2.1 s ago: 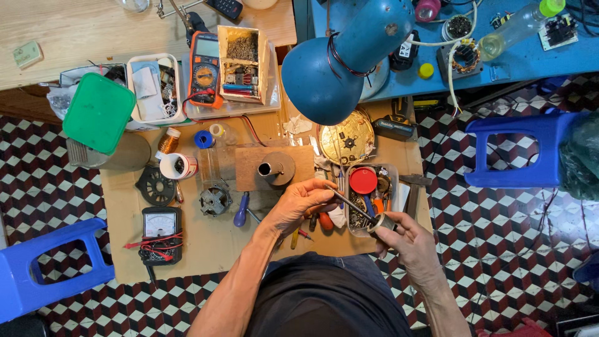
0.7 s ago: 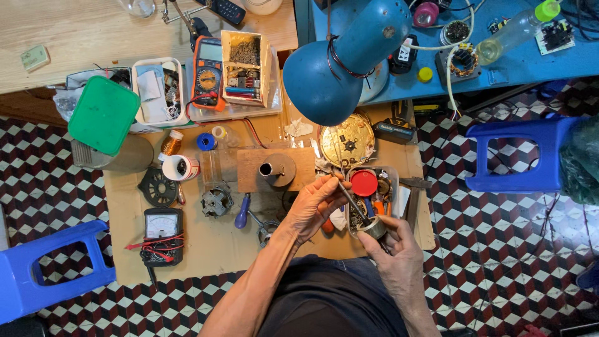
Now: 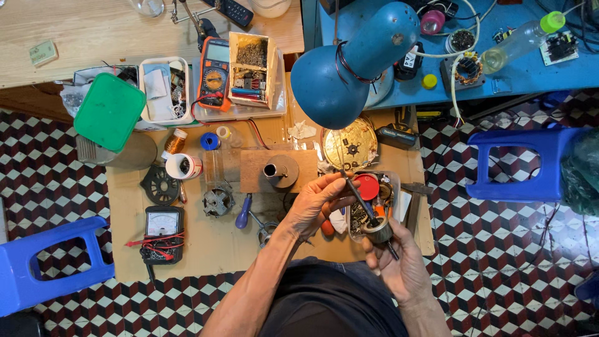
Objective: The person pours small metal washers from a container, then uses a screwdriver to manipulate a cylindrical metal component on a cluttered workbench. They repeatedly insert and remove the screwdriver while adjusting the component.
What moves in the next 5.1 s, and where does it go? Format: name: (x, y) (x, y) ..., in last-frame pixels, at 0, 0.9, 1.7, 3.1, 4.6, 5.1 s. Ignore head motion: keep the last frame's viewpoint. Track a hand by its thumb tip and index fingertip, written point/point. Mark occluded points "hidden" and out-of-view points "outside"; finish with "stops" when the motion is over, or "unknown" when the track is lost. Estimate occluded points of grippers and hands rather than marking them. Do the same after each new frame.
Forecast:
metal motor rotor with shaft: (375, 227) (368, 217) (349, 206) (356, 213) (358, 225) (358, 219)
left hand: (339, 181)/(351, 176) (340, 174)/(355, 169) (358, 193)/(367, 193) (367, 198)/(372, 173) (376, 206)/(373, 171) (376, 211)/(371, 165)
right hand: (396, 221)/(376, 222) (364, 225)/(374, 212) (382, 170)/(375, 166) (386, 180)/(385, 176) (396, 185)/(390, 180) (387, 192)/(386, 193)

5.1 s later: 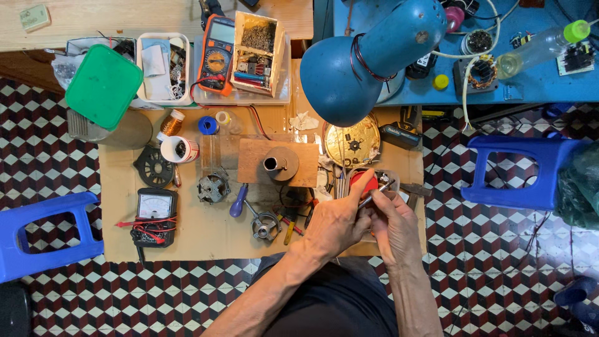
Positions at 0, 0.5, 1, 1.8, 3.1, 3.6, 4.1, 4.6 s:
metal motor rotor with shaft: (348, 220) (349, 229) (346, 231) (347, 217) (361, 180) (365, 181) (372, 182) (370, 186)
left hand: (366, 214)/(366, 168) (365, 218)/(365, 179) (367, 220)/(365, 183) (355, 188)/(354, 173) (330, 144)/(340, 138) (336, 144)/(347, 141) (342, 139)/(360, 138) (345, 146)/(357, 143)
right hand: (379, 196)/(378, 196) (383, 197)/(373, 190) (381, 202)/(377, 200) (372, 191)/(366, 188) (360, 186)/(359, 177) (371, 184)/(366, 179) (389, 180)/(368, 184) (389, 179)/(373, 177)

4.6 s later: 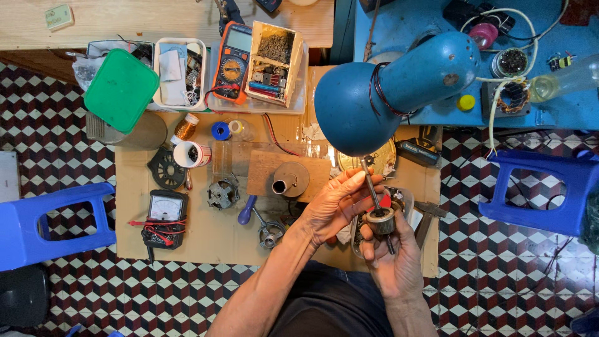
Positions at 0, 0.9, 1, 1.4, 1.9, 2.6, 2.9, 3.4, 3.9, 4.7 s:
left hand: (356, 174)/(369, 170) (350, 173)/(368, 171) (357, 172)/(371, 171) (356, 178)/(370, 177) (355, 181)/(366, 175) (350, 184)/(362, 183) (346, 182)/(359, 180) (344, 183)/(356, 177) (346, 180)/(356, 176) (361, 187)/(375, 171)
right hand: (401, 212)/(384, 208) (379, 224)/(392, 213) (376, 227)/(397, 214) (399, 223)/(380, 218) (406, 216)/(377, 218) (392, 226)/(380, 219) (374, 233)/(393, 216) (362, 234)/(394, 217) (364, 232)/(395, 217) (369, 226)/(403, 213)

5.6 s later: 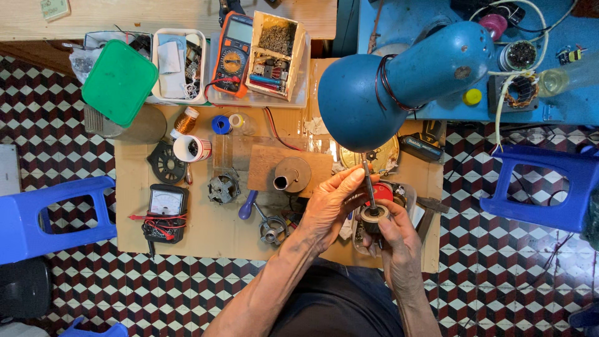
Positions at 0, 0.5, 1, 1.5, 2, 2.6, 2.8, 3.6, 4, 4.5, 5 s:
metal motor rotor with shaft: (374, 215) (380, 219) (382, 223) (382, 220) (354, 213) (349, 201) (351, 208) (357, 217) (358, 220) stops
left hand: (355, 174)/(368, 170) (355, 176)/(372, 172) (356, 180)/(366, 183) (353, 180)/(365, 181) (353, 184)/(357, 169) (356, 183)/(356, 168) (361, 187)/(360, 170) (364, 186)/(366, 175) stops
right hand: (386, 220)/(377, 203) (400, 217)/(378, 206) (406, 219)/(377, 220) (378, 228)/(387, 210) (370, 215)/(373, 208) (363, 177)/(363, 172) (368, 176)/(369, 172) (376, 181)/(376, 175) (377, 185)/(379, 178) (377, 188)/(376, 183) (378, 191)/(378, 182)

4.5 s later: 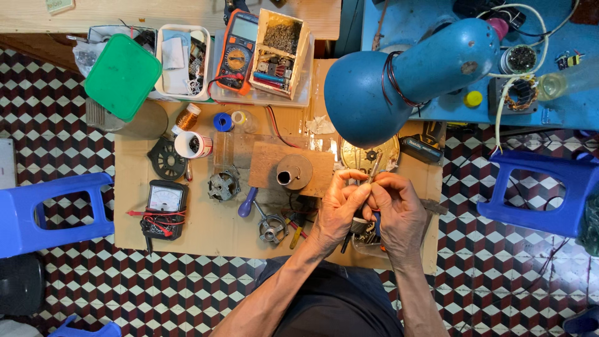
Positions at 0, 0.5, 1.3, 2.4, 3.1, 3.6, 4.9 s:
left hand: (364, 188)/(365, 178) (365, 190)/(367, 178) (367, 190)/(371, 182) (366, 193)/(370, 183) (357, 179)/(364, 183) stops
right hand: (376, 188)/(376, 183) (378, 191)/(377, 182) (380, 190)/(386, 183) (376, 195)/(389, 184) (363, 197)/(382, 184) (364, 194)/(382, 180) (365, 191)/(372, 187)

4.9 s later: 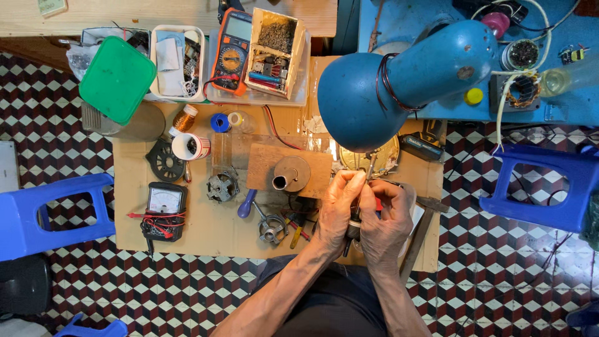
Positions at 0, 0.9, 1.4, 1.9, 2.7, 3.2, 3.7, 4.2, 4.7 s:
metal motor rotor with shaft: (355, 225) (377, 204) (377, 208) (377, 212) (382, 213) (388, 213) (383, 212) (385, 219) (385, 217)
left hand: (357, 178)/(364, 181) (347, 167)/(357, 166) (341, 167)/(360, 167) (344, 167)/(363, 167) (346, 168)/(360, 167) (349, 171)/(361, 171) (342, 172)/(355, 170) (348, 177)/(360, 174) (365, 184)/(373, 176)
right hand: (364, 191)/(371, 187) (360, 211)/(390, 195) (360, 219)/(391, 196) (362, 220)/(375, 207) (363, 221)/(390, 193) (371, 227)/(393, 194) (386, 217)/(373, 208) (374, 232)/(390, 204) (370, 227)/(393, 200)

